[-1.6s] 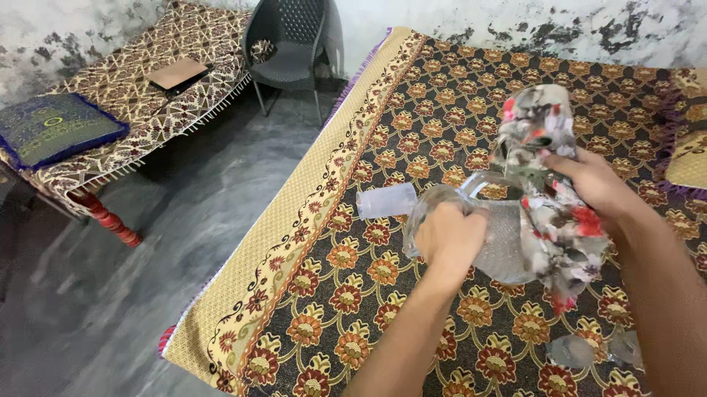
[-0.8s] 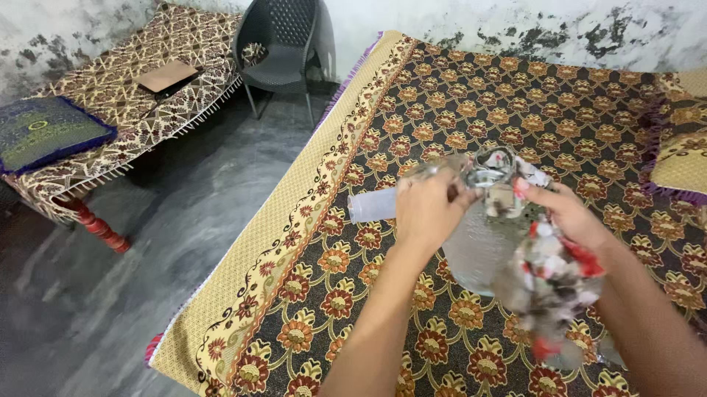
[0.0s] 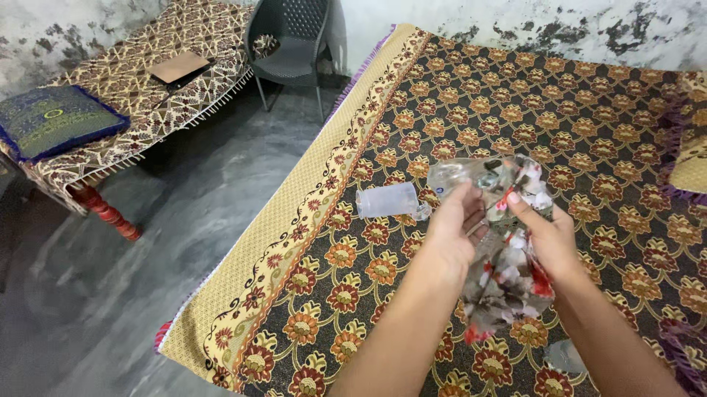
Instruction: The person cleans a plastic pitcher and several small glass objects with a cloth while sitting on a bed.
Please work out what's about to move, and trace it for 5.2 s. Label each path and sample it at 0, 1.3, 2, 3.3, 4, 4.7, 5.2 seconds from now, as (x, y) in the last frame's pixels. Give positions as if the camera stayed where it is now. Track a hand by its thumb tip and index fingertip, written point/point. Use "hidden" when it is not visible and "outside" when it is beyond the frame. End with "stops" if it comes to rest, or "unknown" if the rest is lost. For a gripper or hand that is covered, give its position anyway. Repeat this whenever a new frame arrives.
clear textured pitcher: (470, 204) (457, 210) (464, 264) (463, 274) (450, 252) (449, 269) (452, 266)
floral cloth with green trim: (510, 248) (548, 238) (541, 252) (533, 283) (570, 226) (529, 283) (523, 277)
left hand: (466, 181)/(477, 194) (485, 208)/(473, 210) (447, 206)/(445, 226) (455, 185)/(456, 208) (409, 184)/(413, 206) (424, 182)/(425, 207) (423, 180)/(427, 207)
right hand: (516, 199)/(510, 196) (532, 209)/(528, 206) (506, 241)/(498, 223) (479, 268)/(455, 259) (537, 177)/(517, 162) (500, 217)/(462, 192) (510, 220)/(491, 194)

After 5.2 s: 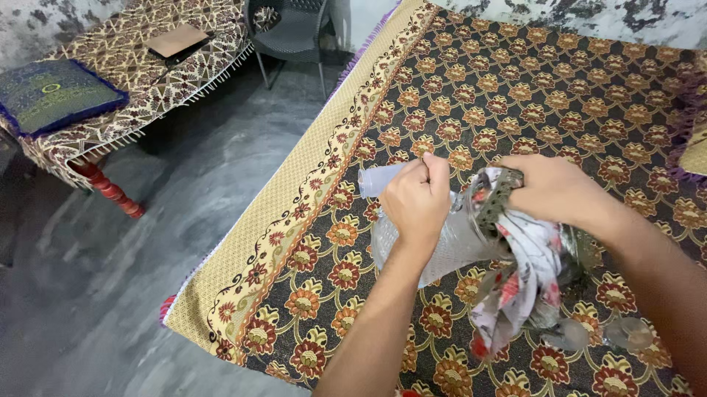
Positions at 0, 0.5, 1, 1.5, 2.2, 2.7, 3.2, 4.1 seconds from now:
clear textured pitcher: (455, 240) (480, 223) (495, 227) (500, 232) (504, 199) (472, 199) (492, 194) (492, 212)
floral cloth with green trim: (525, 254) (543, 232) (556, 225) (556, 223) (550, 202) (505, 192) (525, 207) (600, 127)
left hand: (429, 154)/(432, 181) (463, 156)/(454, 190) (507, 209)/(482, 227) (493, 202)/(480, 223) (483, 201)/(483, 220) (457, 176)/(479, 192) (482, 188)/(485, 212) (478, 195)/(473, 216)
right hand: (515, 197)/(496, 172) (548, 190)/(518, 157) (558, 185)/(524, 152) (566, 178)/(546, 145) (579, 134)/(572, 127) (481, 210)/(536, 145) (558, 162)/(579, 143) (657, 105)/(623, 87)

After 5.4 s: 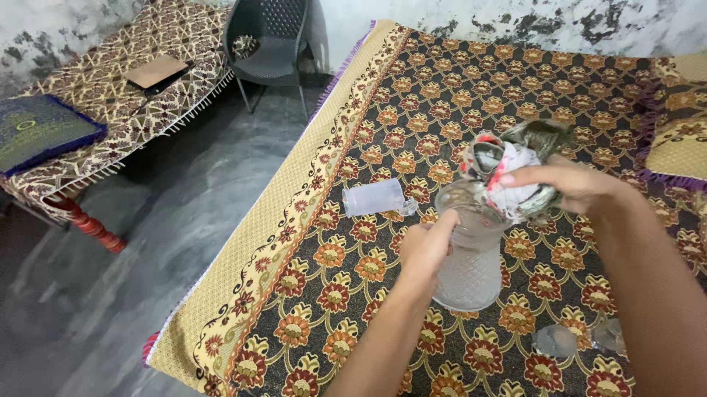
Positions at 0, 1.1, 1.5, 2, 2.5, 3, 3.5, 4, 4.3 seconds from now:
clear textured pitcher: (470, 245) (455, 222) (441, 206) (440, 201) (442, 202) (442, 203) (444, 211) (462, 216) (463, 217)
floral cloth with green trim: (517, 171) (514, 193) (499, 205) (513, 218) (500, 203) (516, 233) (507, 230) (519, 231) (522, 243)
left hand: (454, 219)/(452, 244) (415, 196)/(422, 215) (418, 199)/(423, 215) (413, 193)/(419, 211) (416, 196)/(421, 211) (419, 194)/(422, 209) (425, 201)/(426, 221) (443, 209)/(443, 234) (449, 212)/(445, 235)
right hand: (506, 178)/(496, 177) (497, 199)/(497, 175) (482, 209)/(493, 187) (499, 215)/(505, 203) (479, 202)/(490, 177) (505, 232)/(520, 216) (487, 227)/(498, 205) (501, 227)/(514, 207) (507, 236)/(519, 221)

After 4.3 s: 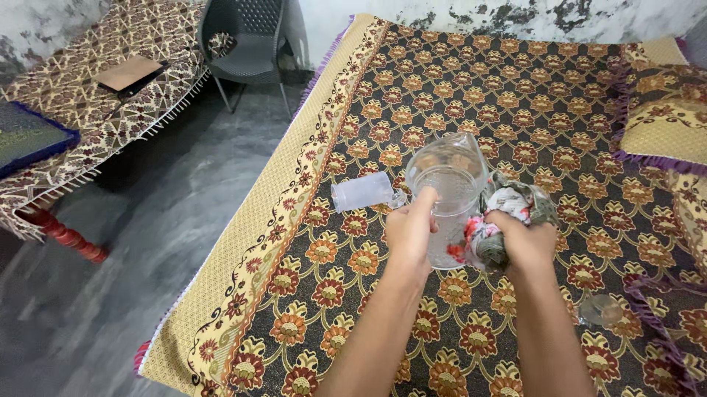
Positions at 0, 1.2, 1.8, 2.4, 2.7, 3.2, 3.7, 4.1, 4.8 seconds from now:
clear textured pitcher: (449, 198) (459, 232) (466, 238) (455, 214) (452, 203) (418, 191) (402, 189) (394, 183) (390, 198)
floral cloth with green trim: (505, 221) (524, 179) (499, 187) (511, 186) (508, 170) (467, 189) (463, 200) (478, 203) (440, 194)
left hand: (434, 195)/(432, 218) (446, 202)/(433, 223) (437, 194)/(433, 215) (404, 182)/(407, 195) (408, 183)/(410, 198) (396, 183)/(405, 200) (385, 183)/(394, 206) (372, 177)/(382, 195) (370, 193)/(385, 214)
right hand: (491, 215)/(502, 200) (531, 170)/(499, 147) (482, 200)/(476, 198) (491, 181)/(488, 180) (490, 164)/(497, 157) (452, 183)/(459, 162) (451, 201)/(476, 173) (464, 198)/(490, 178) (427, 207)/(447, 180)

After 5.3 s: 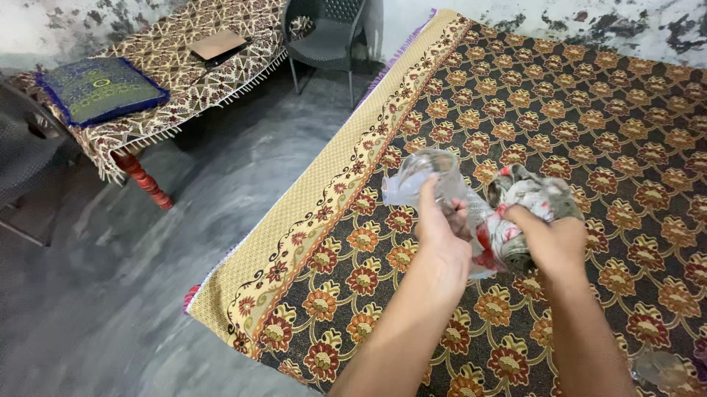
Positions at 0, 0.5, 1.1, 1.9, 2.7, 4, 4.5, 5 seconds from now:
clear textured pitcher: (455, 207) (483, 258) (491, 259) (469, 261) (492, 267) (641, 174) (656, 180) (662, 181)
floral cloth with green trim: (525, 215) (513, 192) (528, 194) (538, 216) (578, 240) (579, 173) (650, 141) (592, 179)
left hand: (432, 173)/(452, 196) (458, 157)/(507, 168) (483, 168)/(521, 168) (498, 200)/(486, 224) (589, 261)/(577, 217) (568, 198)/(576, 161) (698, 151)/(671, 127) (614, 172)/(592, 163)
right hand: (508, 208)/(520, 190) (542, 154)/(504, 159) (619, 183)/(544, 177) (560, 207)/(508, 198) (621, 227)/(574, 208) (687, 143)/(683, 150) outside outside

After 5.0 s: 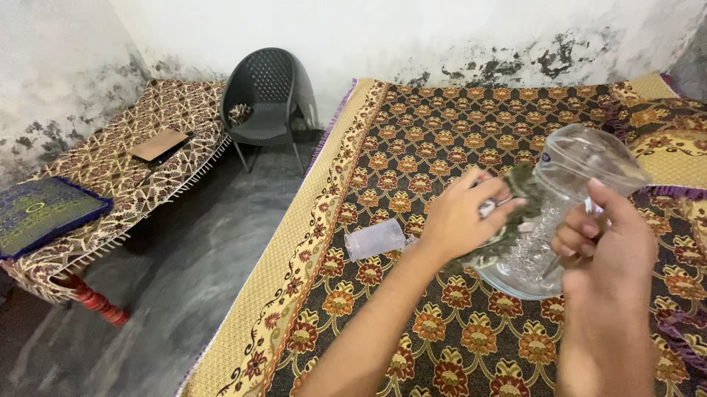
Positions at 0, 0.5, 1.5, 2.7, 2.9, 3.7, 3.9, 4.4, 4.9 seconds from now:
clear textured pitcher: (552, 212) (548, 211) (563, 218) (557, 199) (556, 201) (521, 226) (513, 235) (493, 241) (496, 247)
floral cloth with green trim: (503, 218) (480, 208) (491, 223) (453, 226) (467, 204) (466, 203) (444, 208) (438, 219) (426, 212)
left hand: (516, 210)/(499, 204) (500, 178)/(501, 172) (487, 203)/(478, 202) (453, 193)/(459, 199) (471, 176)/(465, 180) (505, 131)/(499, 161) (485, 166)/(486, 175) (469, 185)/(450, 187) (463, 192)/(460, 191)
right hand: (596, 186)/(594, 193) (606, 189)/(609, 212) (625, 200)/(624, 223) (642, 180)/(639, 205) (614, 182)/(617, 202) (568, 193)/(575, 213) (551, 200)/(565, 218) (522, 209)/(523, 208) (536, 219)/(530, 215)

